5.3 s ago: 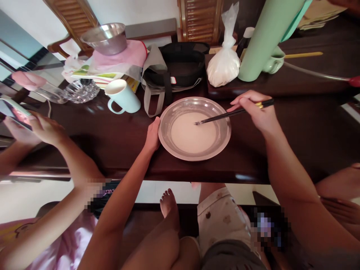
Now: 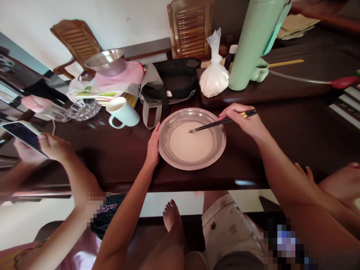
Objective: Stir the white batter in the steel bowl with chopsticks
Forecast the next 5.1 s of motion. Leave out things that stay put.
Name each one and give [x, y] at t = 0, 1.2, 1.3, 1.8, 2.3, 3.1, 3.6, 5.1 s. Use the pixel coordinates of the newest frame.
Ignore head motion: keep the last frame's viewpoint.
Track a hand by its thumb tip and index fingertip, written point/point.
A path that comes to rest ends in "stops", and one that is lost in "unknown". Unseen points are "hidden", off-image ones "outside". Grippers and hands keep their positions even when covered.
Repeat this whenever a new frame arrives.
pair of black chopsticks: [223, 121] [221, 123] [230, 122] [224, 129] [217, 125] [220, 125] [230, 125] [229, 121]
left hand: [157, 131]/[161, 123] [157, 132]/[165, 137] [157, 131]/[165, 137] [157, 131]/[165, 137] [157, 132]/[165, 138] [157, 132]/[165, 137] stops

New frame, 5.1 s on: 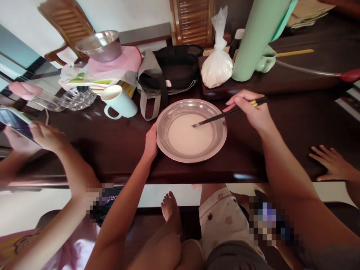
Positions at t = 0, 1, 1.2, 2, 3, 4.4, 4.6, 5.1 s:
pair of black chopsticks: [230, 113] [218, 123] [228, 115] [234, 116] [218, 119] [228, 120] [224, 115] [233, 117]
right hand: [231, 101]/[226, 108] [224, 108]/[218, 113] [230, 102]/[223, 108] [233, 99]/[226, 107] [225, 107]/[220, 111] [229, 104]/[222, 110] [228, 104]/[223, 109] [232, 101]/[224, 107]

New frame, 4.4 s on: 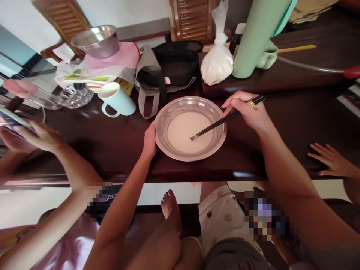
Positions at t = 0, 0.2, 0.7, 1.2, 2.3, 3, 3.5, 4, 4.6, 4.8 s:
pair of black chopsticks: [228, 118] [224, 112] [233, 115] [222, 119] [230, 117] [233, 116] [218, 119] [227, 113] [220, 117] [237, 112]
right hand: [229, 101]/[222, 107] [228, 101]/[223, 107] [232, 99]/[224, 105] [226, 103]/[220, 109] [230, 99]/[223, 106] [231, 99]/[224, 106] [224, 106]/[220, 111] [230, 101]/[224, 107] [226, 104]/[221, 109] [235, 97]/[228, 104]

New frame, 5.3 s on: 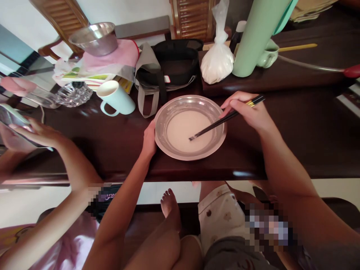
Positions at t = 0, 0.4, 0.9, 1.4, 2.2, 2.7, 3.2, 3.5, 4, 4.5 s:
pair of black chopsticks: [227, 119] [224, 118] [231, 110] [242, 112] [231, 117] [221, 115] [234, 111] [221, 113] [236, 110] [229, 117]
right hand: [230, 101]/[223, 107] [230, 101]/[223, 105] [238, 94]/[230, 100] [241, 91]/[233, 99] [233, 98]/[225, 104] [229, 100]/[223, 105] [234, 95]/[227, 102] [227, 101]/[221, 107] [234, 95]/[227, 102] [232, 98]/[224, 105]

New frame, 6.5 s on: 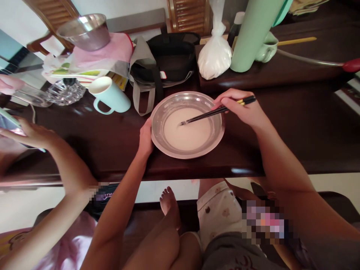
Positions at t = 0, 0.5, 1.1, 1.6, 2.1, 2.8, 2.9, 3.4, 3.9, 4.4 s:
pair of black chopsticks: [218, 111] [234, 107] [218, 113] [229, 106] [235, 110] [228, 107] [228, 114] [217, 115] [228, 108] [235, 111]
right hand: [224, 99]/[218, 103] [235, 90]/[227, 97] [224, 99]/[218, 104] [231, 92]/[225, 98] [235, 89]/[227, 98] [231, 92]/[224, 99] [229, 94]/[222, 101] [225, 99]/[219, 105] [230, 93]/[224, 100] [233, 92]/[226, 101]

